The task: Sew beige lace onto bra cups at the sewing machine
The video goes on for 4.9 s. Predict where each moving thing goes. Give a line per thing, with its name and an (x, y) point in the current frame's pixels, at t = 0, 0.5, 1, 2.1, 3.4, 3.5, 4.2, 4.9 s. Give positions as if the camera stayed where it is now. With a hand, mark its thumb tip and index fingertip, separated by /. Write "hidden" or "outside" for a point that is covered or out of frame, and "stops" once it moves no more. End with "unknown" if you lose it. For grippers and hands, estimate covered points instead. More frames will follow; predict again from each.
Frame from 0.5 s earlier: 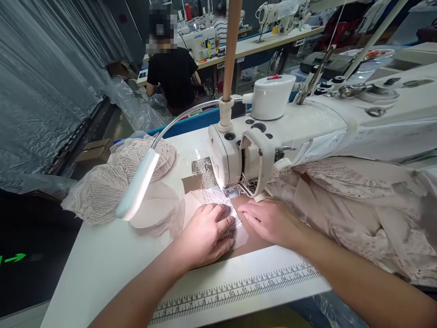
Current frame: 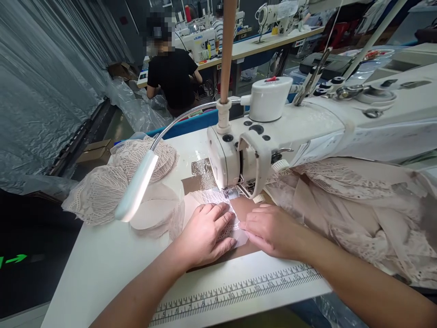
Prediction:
pale pink bra cup with beige lace: (215, 217) (214, 211) (207, 202) (203, 186) (215, 251) (221, 262) (220, 272) (219, 276)
left hand: (234, 240)/(235, 216) (232, 233)/(232, 208) (225, 219)/(229, 204) (213, 206)/(216, 199) (228, 286)/(240, 279) (231, 295)/(239, 260) (218, 236)/(206, 244) (215, 239)/(212, 241)
right hand: (247, 230)/(246, 233) (246, 227)/(239, 226) (245, 220)/(234, 217) (246, 215)/(233, 208) (285, 221)/(265, 206) (279, 217)/(266, 204) (244, 232)/(231, 216) (222, 232)/(225, 232)

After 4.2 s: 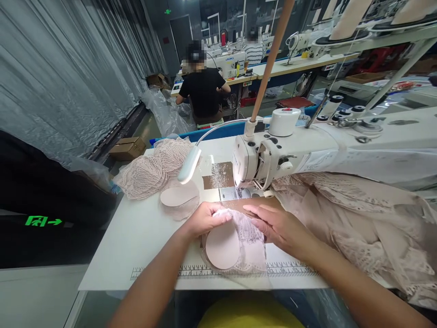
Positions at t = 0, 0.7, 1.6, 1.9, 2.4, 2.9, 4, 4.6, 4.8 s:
pale pink bra cup with beige lace: (231, 244) (229, 249) (231, 253) (234, 253) (231, 248) (232, 240) (230, 250) stops
small dark thread snips: hidden (246, 214) (238, 215) (244, 213) (245, 213) (251, 215) hidden (240, 219) (238, 218)
left hand: (233, 217)/(221, 224) (230, 221)/(225, 225) (236, 224)/(231, 229) (225, 226)/(220, 225) (216, 219)/(215, 218) (212, 215)/(214, 220) (234, 220)/(232, 224) (235, 224)/(224, 229) (235, 224)/(221, 229)
right hand: (254, 218)/(244, 207) (236, 217)/(237, 219) (234, 218)/(233, 216) (236, 219)/(240, 223) (238, 218)/(240, 220) (249, 217)/(249, 220) (239, 213)/(233, 213) (233, 222)/(230, 220) (234, 218)/(232, 222)

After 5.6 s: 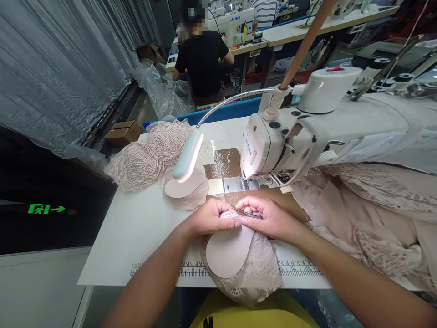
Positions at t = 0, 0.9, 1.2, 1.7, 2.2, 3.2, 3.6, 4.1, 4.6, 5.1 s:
pale pink bra cup with beige lace: (238, 257) (239, 256) (243, 261) (249, 251) (269, 256) (273, 263) stops
pale pink bra cup with beige lace: (186, 189) (186, 189) (188, 193) (191, 201) (195, 227) (206, 260) (207, 256) (210, 256) (205, 250) (206, 249)
small dark thread snips: (249, 215) (239, 206) (252, 211) (259, 205) (257, 227) (244, 207) (245, 209) (241, 209) (244, 216) (241, 208)
left hand: (242, 225)/(231, 225) (242, 223)/(232, 227) (226, 220)/(223, 214) (195, 190)/(196, 181) (206, 194)/(201, 195) (233, 216)/(229, 216) (232, 214)/(231, 216) (235, 216)/(228, 221) (209, 221)/(206, 218) (228, 219)/(230, 213)
right hand: (239, 218)/(236, 213) (239, 213)/(234, 204) (242, 214)/(243, 217) (253, 205)/(252, 205) (265, 226)/(267, 233) (234, 210)/(233, 212) (240, 212)/(231, 206) (237, 210)/(236, 214) (232, 217)/(244, 225) (231, 212)/(228, 208)

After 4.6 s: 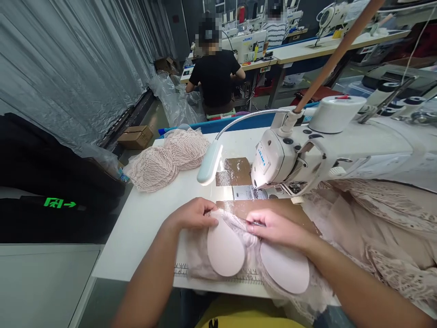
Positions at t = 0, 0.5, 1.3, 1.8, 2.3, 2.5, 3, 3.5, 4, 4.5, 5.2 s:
pale pink bra cup with beige lace: (223, 248) (224, 247) (226, 248) (232, 248) (232, 250) (230, 247) (231, 247) (234, 240) (235, 233) (251, 234) (243, 223)
small dark thread snips: (254, 223) (251, 215) (249, 218) (249, 213) (250, 203) (248, 210) (250, 209) (252, 209) (257, 207) (279, 216) (261, 217)
left hand: (221, 225)/(217, 223) (239, 225)/(241, 219) (244, 224)/(224, 225) (240, 223)/(236, 222) (243, 223)/(238, 223) (241, 219)/(239, 222) (244, 221)/(239, 226) (225, 207)/(221, 210) (218, 193)/(214, 197) (245, 225)/(253, 212) (252, 218)/(258, 195)
right hand: (243, 223)/(254, 232) (242, 218)/(238, 214) (240, 220)/(241, 220) (241, 218)/(242, 219) (249, 205)/(245, 207) (250, 213)/(246, 212) (244, 214)/(243, 216) (245, 212)/(247, 213) (251, 209)/(262, 218) (267, 213)/(286, 223) (271, 220)/(257, 205)

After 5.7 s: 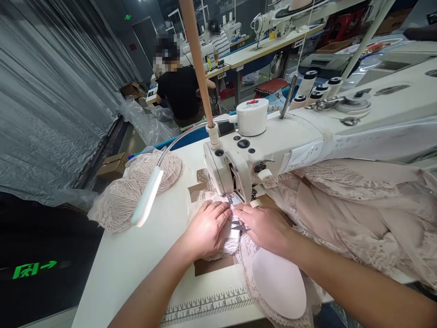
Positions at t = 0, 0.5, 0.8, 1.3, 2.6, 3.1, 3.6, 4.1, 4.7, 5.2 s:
pale pink bra cup with beige lace: (217, 231) (214, 226) (213, 225) (211, 223) (210, 215) (210, 216) (210, 212) (208, 211) (221, 278) (223, 274)
left hand: (225, 227)/(234, 211) (227, 223)/(231, 208) (223, 224)/(235, 213) (224, 219)/(233, 210) (224, 214)/(229, 207) (231, 229)/(230, 211) (228, 226)/(234, 213) (225, 219)/(227, 201) (230, 255)/(229, 230) (220, 235)/(212, 239)
right hand: (251, 225)/(233, 212) (246, 222)/(232, 209) (248, 221)/(233, 212) (246, 221)/(233, 208) (244, 220)/(233, 209) (249, 219)/(235, 213) (247, 221)/(234, 214) (246, 217)/(234, 211) (232, 234)/(218, 221) (232, 234)/(245, 242)

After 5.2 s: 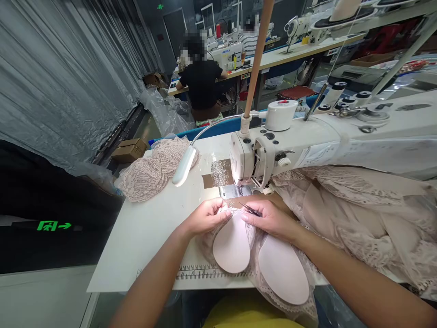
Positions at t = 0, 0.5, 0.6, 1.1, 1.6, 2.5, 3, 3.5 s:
pale pink bra cup with beige lace: (231, 243) (233, 236) stops
small dark thread snips: (251, 210) (254, 209) (254, 207) (238, 210) (235, 210) (234, 210) (233, 210) (230, 208)
left hand: (233, 213)/(224, 217) (229, 210)/(224, 215) (229, 210)/(225, 215) (229, 211)/(232, 213) (231, 214)/(234, 209) (231, 212)/(230, 202) stops
right hand: (243, 214)/(253, 223) (243, 207)/(246, 215) (244, 206)/(244, 209) (244, 213)/(234, 202) (243, 213)/(235, 202) (245, 214)/(235, 203) (243, 214)/(234, 202) (246, 216)/(232, 210)

